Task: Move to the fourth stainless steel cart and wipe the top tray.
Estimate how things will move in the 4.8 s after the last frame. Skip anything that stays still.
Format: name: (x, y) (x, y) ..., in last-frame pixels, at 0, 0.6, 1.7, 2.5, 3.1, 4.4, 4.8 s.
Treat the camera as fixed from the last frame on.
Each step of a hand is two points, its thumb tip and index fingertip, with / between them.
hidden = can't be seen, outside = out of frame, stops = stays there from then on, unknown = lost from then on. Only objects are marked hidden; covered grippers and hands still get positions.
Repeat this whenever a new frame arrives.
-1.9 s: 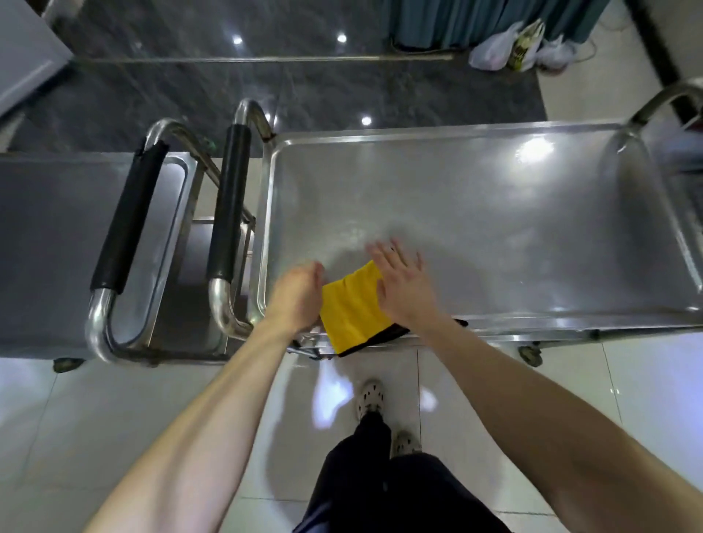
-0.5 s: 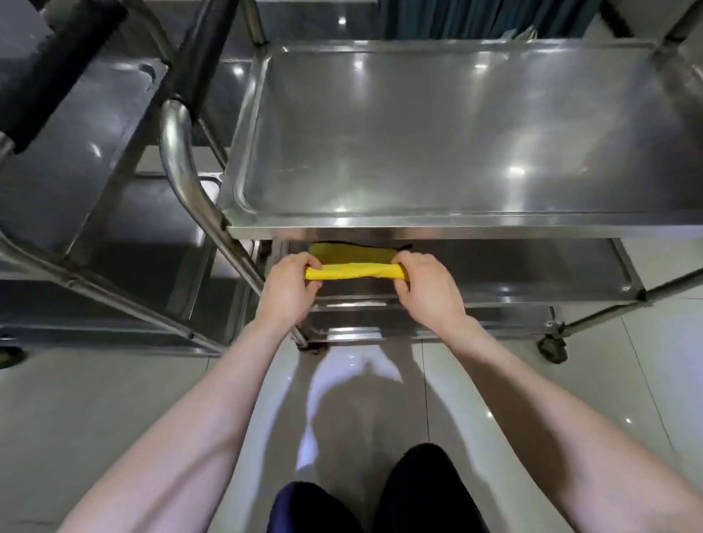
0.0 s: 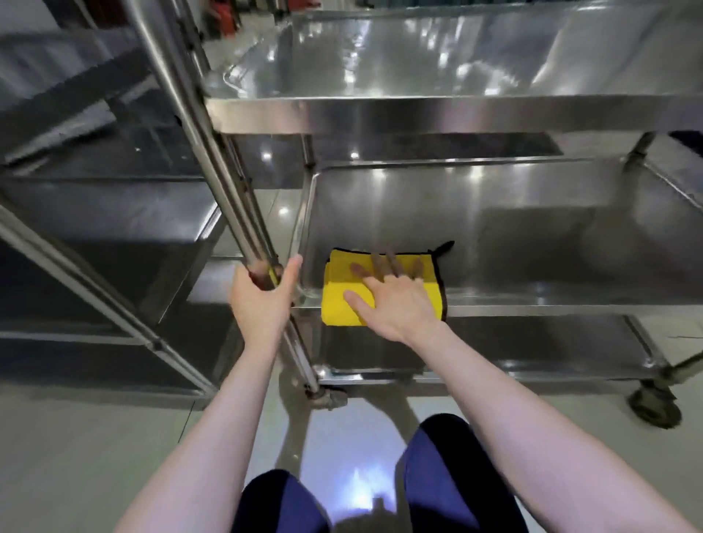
yellow cloth with black trim: (381, 288) (398, 290) (354, 274) (437, 196) (332, 253) (482, 278) (544, 283)
left hand: (292, 255)/(271, 272) (260, 259)/(266, 272) (260, 266)/(264, 283) (259, 267)/(269, 286) (258, 268)/(262, 291) (405, 271)/(391, 256) (405, 271)/(390, 255)
right hand: (349, 292)/(357, 273) (364, 292)/(372, 266) (322, 281)/(324, 254) (401, 196)/(415, 178) (298, 261)/(303, 236) (451, 273)/(452, 249) (508, 276)/(516, 252)

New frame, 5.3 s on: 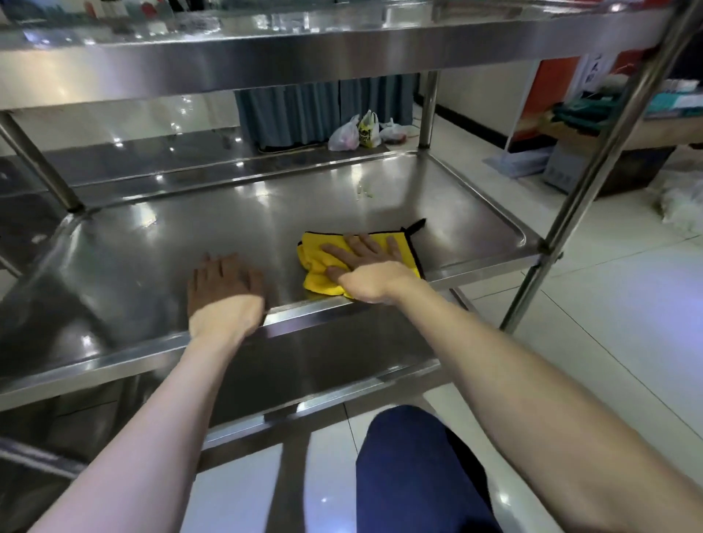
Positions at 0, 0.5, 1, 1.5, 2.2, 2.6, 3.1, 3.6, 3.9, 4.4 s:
yellow cloth with black trim: (358, 262) (435, 209) (412, 227) (355, 214) (483, 224) (437, 198) (360, 263) (324, 282) (313, 282) (207, 284)
left hand: (248, 272)/(232, 266) (278, 279)/(256, 269) (280, 281)/(257, 271) (282, 279)/(263, 271) (288, 277)/(266, 272) (286, 279)/(264, 270) (271, 272)/(263, 270) (249, 261)/(252, 261) (33, 358)/outside outside
right hand: (330, 265)/(327, 243) (396, 211)/(408, 195) (391, 232)/(379, 214) (326, 220)/(326, 202) (460, 228)/(452, 211) (408, 200)/(412, 185) (330, 277)/(316, 252) (281, 301)/(271, 272) (278, 301)/(269, 270) (147, 303)/(171, 266)

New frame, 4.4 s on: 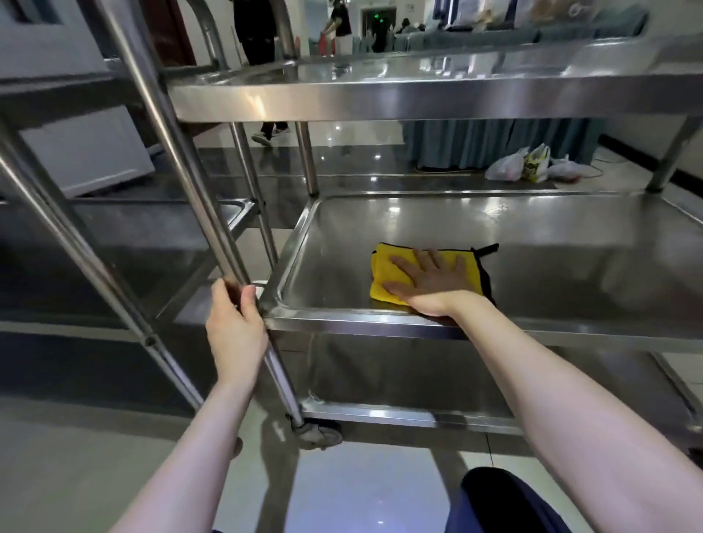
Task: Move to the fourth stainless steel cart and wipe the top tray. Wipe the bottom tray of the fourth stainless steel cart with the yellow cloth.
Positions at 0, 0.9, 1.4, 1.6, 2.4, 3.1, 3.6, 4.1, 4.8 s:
yellow cloth with black trim: (428, 277) (335, 303) (399, 314) (421, 322) hidden hidden outside outside outside
left hand: (248, 287)/(241, 292) (248, 287)/(238, 289) (251, 327)/(235, 309) (282, 418)/(279, 397) unknown
right hand: (387, 279)/(396, 254) (314, 331)/(305, 292) (392, 343)/(364, 304) (435, 346)/(389, 320) unknown

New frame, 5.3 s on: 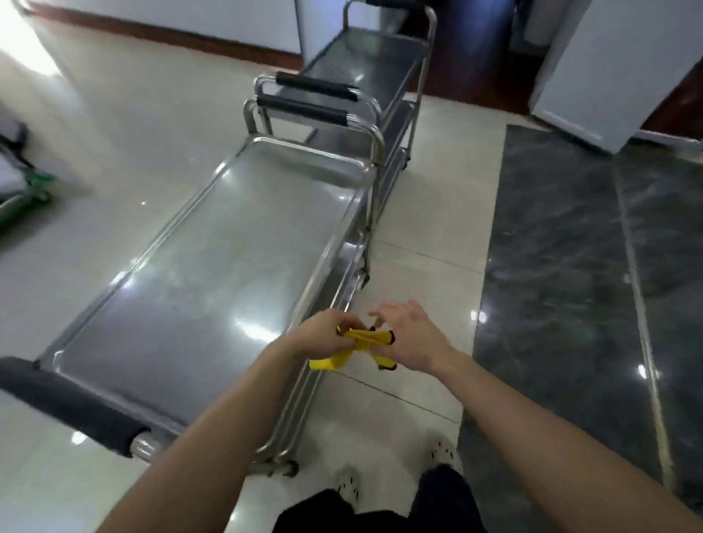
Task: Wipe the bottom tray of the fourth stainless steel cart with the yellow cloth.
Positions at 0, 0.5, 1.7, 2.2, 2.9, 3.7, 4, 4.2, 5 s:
yellow cloth with black trim: (354, 346) (349, 370) (280, 399) (272, 392) (230, 411) (292, 327) (289, 327) (270, 322) (296, 280)
left hand: (351, 344)/(363, 335) (331, 383)/(325, 385) (274, 457)/(275, 475) (238, 458)/(250, 469) (241, 466)/(255, 477) (267, 431)/(262, 448) (259, 387)/(241, 396) (263, 388)/(245, 396) (260, 393)/(253, 397)
right hand: (369, 345)/(369, 310) (349, 368)/(349, 360) (282, 416)/(266, 397) (268, 419)/(249, 406) (228, 446)/(206, 435) (287, 351)/(271, 337) (280, 354)/(265, 337) (261, 351)/(245, 332) (288, 299)/(276, 284)

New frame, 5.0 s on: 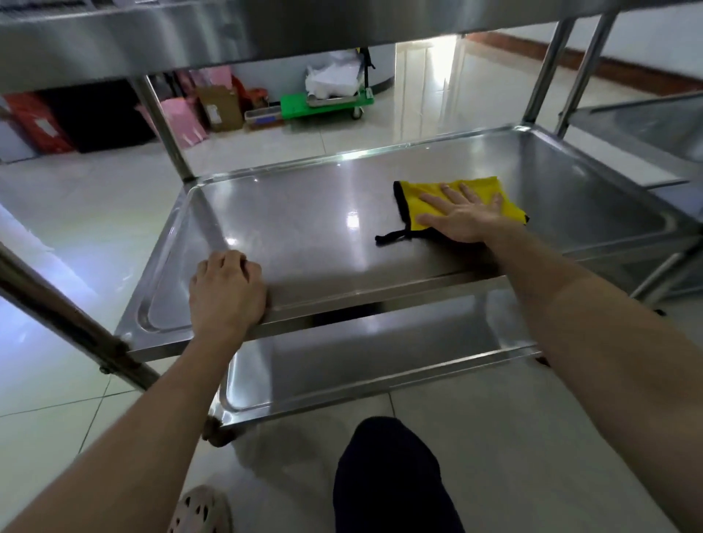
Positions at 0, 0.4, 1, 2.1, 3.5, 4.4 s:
yellow cloth with black trim: (457, 206) (405, 251) (474, 233) (531, 221) (469, 171) (532, 178)
left hand: (247, 263)/(244, 268) (251, 256)/(241, 268) (400, 229)/(387, 234) (470, 244)/(437, 237) (455, 224)/(437, 221) (448, 223)/(429, 215)
right hand: (418, 217)/(424, 194) (376, 274)/(366, 247) (445, 248)/(439, 221) (505, 228)/(504, 205) (444, 181)/(435, 165) (506, 190)/(497, 173)

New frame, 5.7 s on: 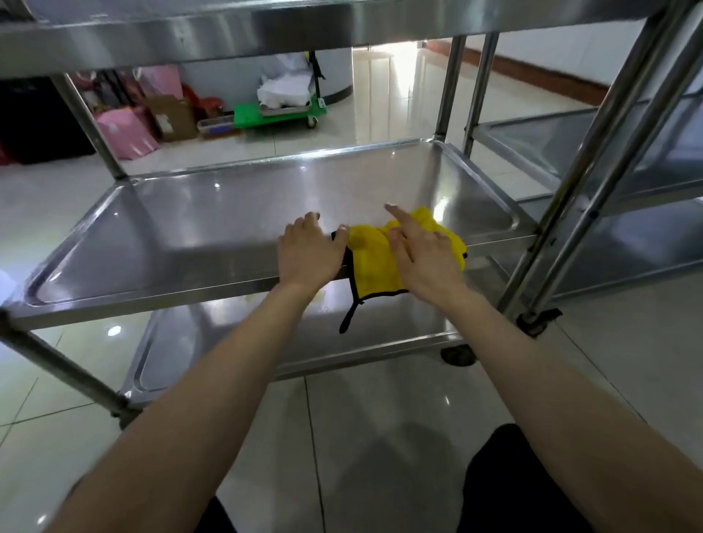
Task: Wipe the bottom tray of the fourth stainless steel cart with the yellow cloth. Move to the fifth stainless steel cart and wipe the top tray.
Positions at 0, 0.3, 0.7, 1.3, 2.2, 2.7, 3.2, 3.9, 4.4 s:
yellow cloth with black trim: (398, 255) (398, 255) (357, 345) (353, 339) (410, 315) (435, 308) (412, 310) (395, 292) (386, 306)
left hand: (345, 225)/(320, 220) (363, 235)/(351, 227) (318, 318)/(308, 314) (326, 325)/(317, 318) (350, 321)/(341, 310) (356, 325)/(341, 308) (352, 321)/(340, 307) (357, 319)/(343, 305) (349, 317)/(343, 308)
right hand: (391, 235)/(388, 209) (408, 225)/(431, 196) (383, 322)/(392, 303) (383, 318)/(381, 309) (396, 321)/(397, 298) (425, 313)/(428, 292) (395, 321)/(397, 298) (376, 304)/(382, 281) (361, 316)/(369, 291)

